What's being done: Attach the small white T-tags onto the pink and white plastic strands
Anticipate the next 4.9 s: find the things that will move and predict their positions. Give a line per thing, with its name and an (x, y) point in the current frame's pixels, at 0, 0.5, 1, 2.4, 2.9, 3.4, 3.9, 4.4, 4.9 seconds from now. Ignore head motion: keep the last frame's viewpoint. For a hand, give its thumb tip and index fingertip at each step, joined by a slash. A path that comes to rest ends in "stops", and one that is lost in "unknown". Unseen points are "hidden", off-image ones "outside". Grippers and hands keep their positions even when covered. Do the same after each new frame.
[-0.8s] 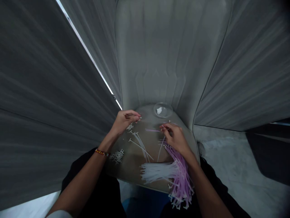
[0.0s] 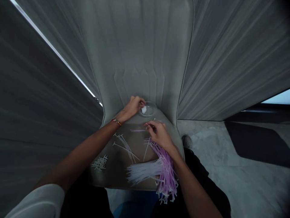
small white T-tag: (145, 105) (142, 109) (139, 113) (138, 131) (139, 132) stops
thin pink plastic strand: (147, 125) (147, 125) (147, 125) (141, 132) stops
left hand: (143, 106)/(145, 105) (143, 106)/(145, 105) (140, 113)/(139, 110) (139, 131)/(139, 127) (140, 132)/(140, 129) stops
right hand: (149, 127)/(143, 126) (149, 127)/(144, 127) (148, 127)/(144, 128) (144, 134)/(140, 137) (143, 135)/(141, 138) stops

